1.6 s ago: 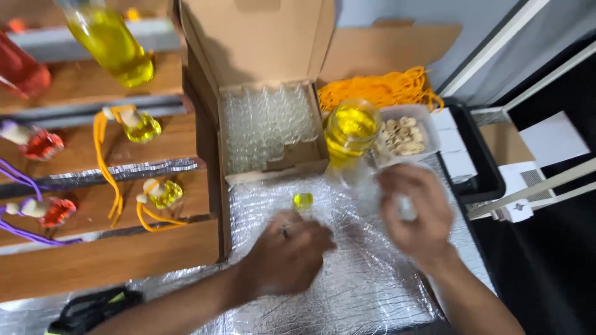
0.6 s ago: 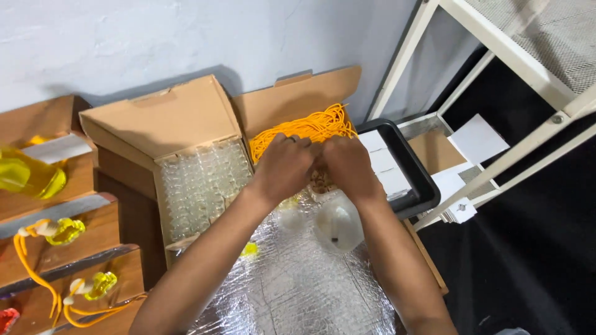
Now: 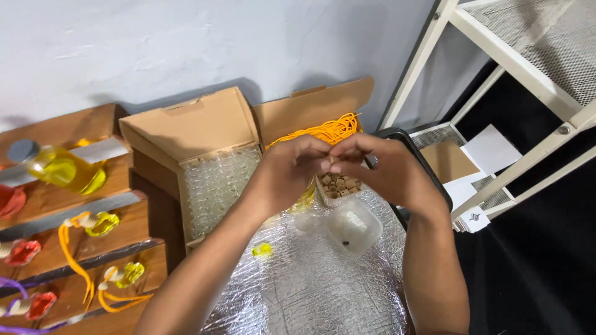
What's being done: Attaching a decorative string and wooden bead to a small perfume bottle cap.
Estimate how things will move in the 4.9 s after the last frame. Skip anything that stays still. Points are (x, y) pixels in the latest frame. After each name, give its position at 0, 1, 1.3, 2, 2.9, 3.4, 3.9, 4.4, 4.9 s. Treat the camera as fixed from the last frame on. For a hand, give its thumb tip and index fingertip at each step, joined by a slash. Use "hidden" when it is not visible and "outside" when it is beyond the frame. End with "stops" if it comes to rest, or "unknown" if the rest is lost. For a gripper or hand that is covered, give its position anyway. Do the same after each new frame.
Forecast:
small wooden bottle cap: (329, 161) (265, 288) (266, 286) (269, 300) (271, 289) (263, 286) (252, 278) (244, 275) (247, 280)
orange string: hidden hidden hidden hidden hidden (268, 307) (277, 283) (280, 266) (280, 266)
left hand: (328, 164)/(337, 153) (268, 294)/(267, 282) (268, 291)/(274, 278) (271, 309)/(277, 293) (270, 299)/(275, 279) (265, 293)/(266, 280) (253, 283)/(258, 269) (247, 280)/(246, 267) (249, 283)/(248, 272)
right hand: (336, 172)/(330, 154) (267, 301)/(263, 287) (274, 291)/(273, 289) (322, 136)/(321, 130) unknown

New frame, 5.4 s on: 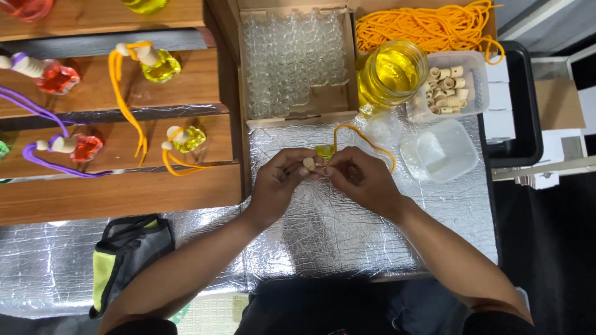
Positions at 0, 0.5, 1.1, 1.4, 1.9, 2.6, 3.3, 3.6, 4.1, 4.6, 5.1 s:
small wooden bottle cap: (309, 164) (317, 167) (322, 173) (324, 176) (324, 181) (326, 182) (325, 181) (327, 184) (329, 182) (326, 170) (325, 170)
orange string: (349, 128) (349, 127) (349, 125) (351, 125) (350, 124) (348, 124) (347, 127) (352, 142) (355, 149) (343, 190) (342, 192)
left hand: (309, 169)/(315, 154) (319, 177)/(316, 158) (323, 182)/(323, 165) (326, 185)/(324, 166) (329, 191)/(324, 172) (329, 190)/(324, 177) (328, 189)/(322, 176) (328, 189)/(326, 177) (332, 192)/(329, 179) (324, 181)/(321, 165) (318, 173)/(319, 164)
right hand: (329, 173)/(331, 165) (333, 178)/(336, 172) (334, 178)/(336, 171) (331, 181)/(335, 174) (329, 183)/(326, 176) (331, 179)/(325, 174) (331, 177)/(327, 176) (332, 176)/(327, 177) (334, 176)/(328, 176) (338, 168)/(334, 165) (334, 172)/(333, 168)

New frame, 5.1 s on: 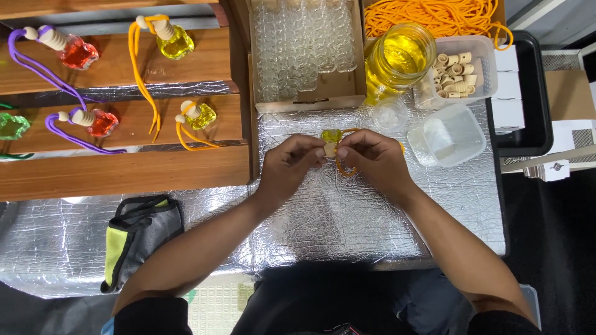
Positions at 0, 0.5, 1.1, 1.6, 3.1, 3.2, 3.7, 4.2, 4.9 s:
small wooden bottle cap: (330, 149) (331, 156) (343, 153) (339, 155) (334, 150) (334, 150) (334, 152) (343, 146) (334, 170)
orange string: (346, 171) (359, 131) (323, 150) (362, 130) (326, 169) (325, 169) (383, 136) (333, 151) (320, 185)
left hand: (322, 152)/(324, 143) (324, 156)/(322, 153) (286, 139)/(286, 140) (327, 158)/(331, 152) (328, 159)/(329, 150) (328, 158)/(328, 150) (325, 155)/(326, 151) (321, 161)/(332, 145) (324, 168)/(321, 166)
right hand: (338, 152)/(338, 147) (330, 167)/(331, 152) (338, 162)/(340, 150) (338, 165)/(336, 152) (334, 161)/(330, 147) (335, 162)/(331, 147) (333, 162)/(329, 146) (341, 154)/(340, 140) (336, 177)/(331, 161)

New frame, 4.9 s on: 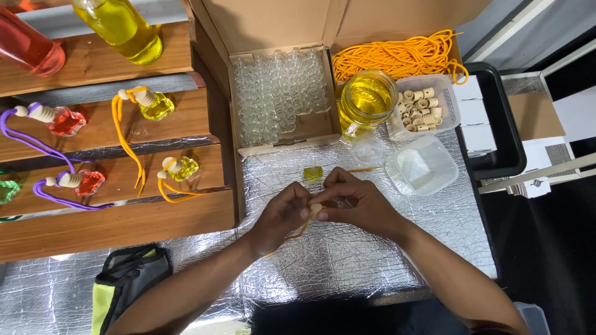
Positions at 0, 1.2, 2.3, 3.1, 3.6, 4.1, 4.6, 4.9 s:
small wooden bottle cap: (317, 210) (314, 196) (316, 191) (318, 206) (321, 195) (328, 189) (330, 180) (324, 186)
orange string: (304, 227) (321, 229) (322, 230) (313, 245) (316, 236) (319, 221) (326, 226) (325, 236)
left hand: (307, 210)/(304, 207) (297, 193)/(297, 186) (307, 201)/(308, 185) (313, 211)/(312, 206) (313, 210)/(329, 204) (321, 223)/(334, 225) (329, 243)/(334, 251) (332, 271)/(324, 270)
right hand: (318, 218)/(312, 202) (314, 204)/(310, 192) (317, 199)/(314, 187) (318, 208)/(312, 198) (322, 197)/(318, 187) (327, 188)/(324, 179) (329, 179)/(326, 175) (324, 183)/(320, 178)

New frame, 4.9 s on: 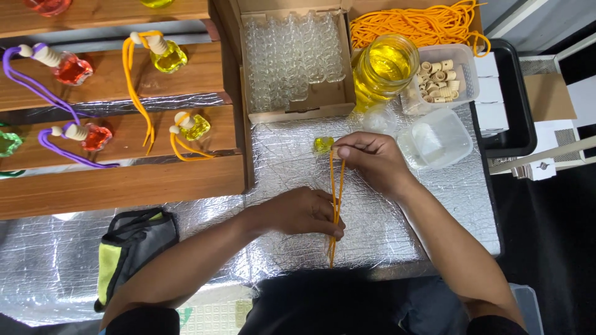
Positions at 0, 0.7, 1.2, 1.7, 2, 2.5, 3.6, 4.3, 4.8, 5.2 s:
small wooden bottle cap: (337, 152) (336, 154) (328, 163) (329, 160) (330, 161) (325, 178) (337, 151) (337, 146) stops
orange string: (336, 201) (336, 203) (332, 210) (334, 208) (337, 207) (333, 220) (330, 197) (334, 203) stops
left hand: (342, 235)/(333, 235) (343, 210)/(350, 212) (321, 169)/(322, 159) (322, 167)/(326, 158) (322, 167)/(327, 156) (321, 171)/(327, 161) (335, 186)/(347, 192) (340, 232)/(335, 228) (341, 237)/(340, 232) (340, 236)/(340, 231)
right hand: (338, 148)/(333, 144) (336, 150)/(331, 144) (329, 161)/(326, 156) (332, 159)/(328, 153) (333, 158)/(328, 153) (328, 180)/(322, 169) (338, 150)/(334, 145) (337, 143)/(334, 138) stops

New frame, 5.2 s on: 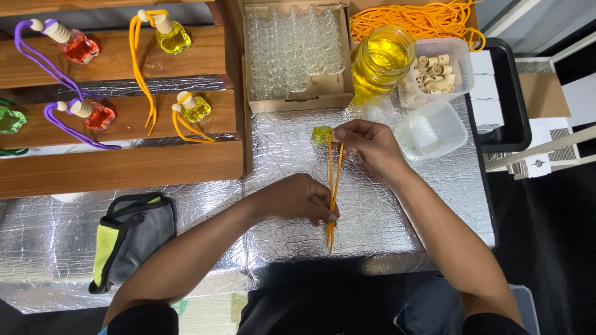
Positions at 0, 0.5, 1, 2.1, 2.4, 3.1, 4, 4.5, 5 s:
small wooden bottle cap: (336, 135) (335, 136) (329, 145) (323, 163) (328, 156) (340, 135) (336, 142) (335, 140) (334, 134)
orange string: (333, 192) (333, 190) (331, 192) (326, 202) (327, 199) (334, 184) (334, 185) (336, 181) (338, 180)
small yellow perfume bottle: (322, 135) (322, 135) (322, 135) (322, 135) (322, 135) (322, 135) (322, 135) (313, 130) (330, 161)
left hand: (336, 221)/(336, 218) (338, 218)/(336, 216) (319, 155)/(322, 149) (317, 154)/(326, 128) (325, 166)/(320, 151) (336, 195)/(342, 194) (314, 153)/(319, 156) (311, 141)/(319, 136) (332, 169)/(329, 162)
right hand: (338, 132)/(334, 130) (336, 133)/(334, 130) (329, 141)/(328, 138) (326, 164)/(320, 156) (332, 154)/(324, 148) (343, 131)/(339, 130) (338, 136)/(334, 133) (337, 140)/(333, 132) (335, 134)/(330, 131)

